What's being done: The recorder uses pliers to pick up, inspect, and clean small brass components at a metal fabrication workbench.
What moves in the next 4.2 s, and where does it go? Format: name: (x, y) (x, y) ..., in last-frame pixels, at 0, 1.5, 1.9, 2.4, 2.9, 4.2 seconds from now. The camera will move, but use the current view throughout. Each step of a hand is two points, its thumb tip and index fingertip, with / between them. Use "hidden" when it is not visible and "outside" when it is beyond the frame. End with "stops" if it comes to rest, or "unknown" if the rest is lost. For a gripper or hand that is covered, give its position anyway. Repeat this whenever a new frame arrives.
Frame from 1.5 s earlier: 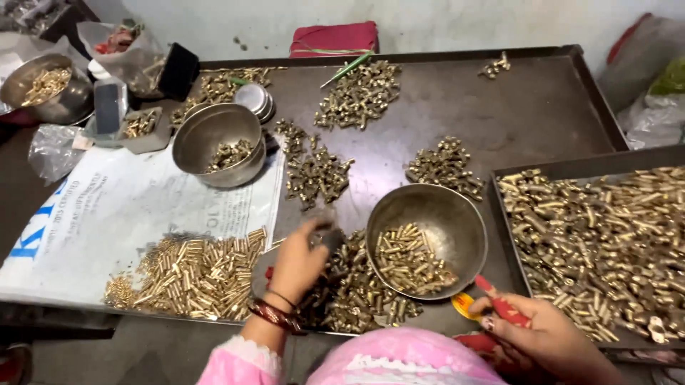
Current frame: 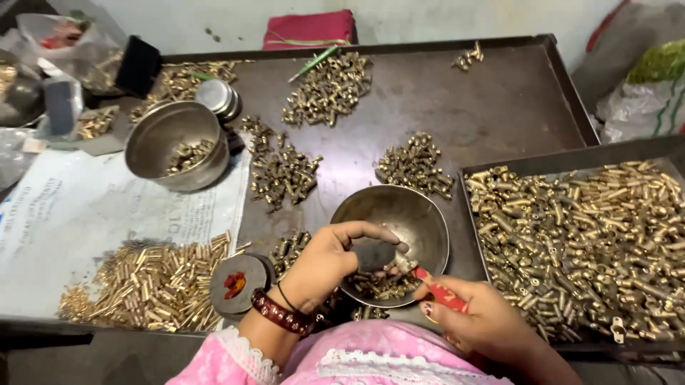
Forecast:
red-handled pliers: (441, 293) (387, 261) (380, 243) (390, 250) (409, 282) (431, 264)
small brass component: (404, 261) hidden hidden (356, 241) hidden hidden
left hand: (381, 255)/(396, 243) (363, 190)/(376, 174) (346, 183)/(355, 167) (345, 224)/(359, 215) (205, 225)/(225, 220) (354, 241)/(365, 227)
right hand: (426, 311)/(418, 304) (368, 271)/(375, 267) (371, 264)/(371, 264) (381, 262)/(376, 251) (413, 313)/(399, 321) (421, 282)/(411, 278)

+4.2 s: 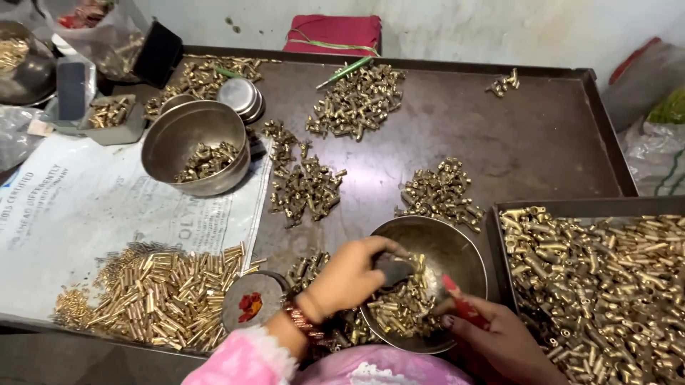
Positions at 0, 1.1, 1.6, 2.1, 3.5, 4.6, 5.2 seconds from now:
red-handled pliers: (464, 306) hidden (456, 299) (439, 313) (499, 340) (466, 327) (453, 325)
small brass component: (415, 263) hidden (440, 315) (419, 301) hidden hidden hidden
left hand: (385, 274)/(396, 259) (425, 308)/(451, 337) (454, 243)/(469, 235) (426, 256)/(438, 252) (404, 300)/(403, 297) (397, 299)/(399, 287) (400, 278)/(417, 278)
right hand: (454, 325)/(441, 317) (397, 309)/(398, 305) (412, 282)/(415, 267) (411, 320)/(404, 318) (484, 350)/(477, 336) (459, 343)/(450, 326) (441, 341)/(429, 330)

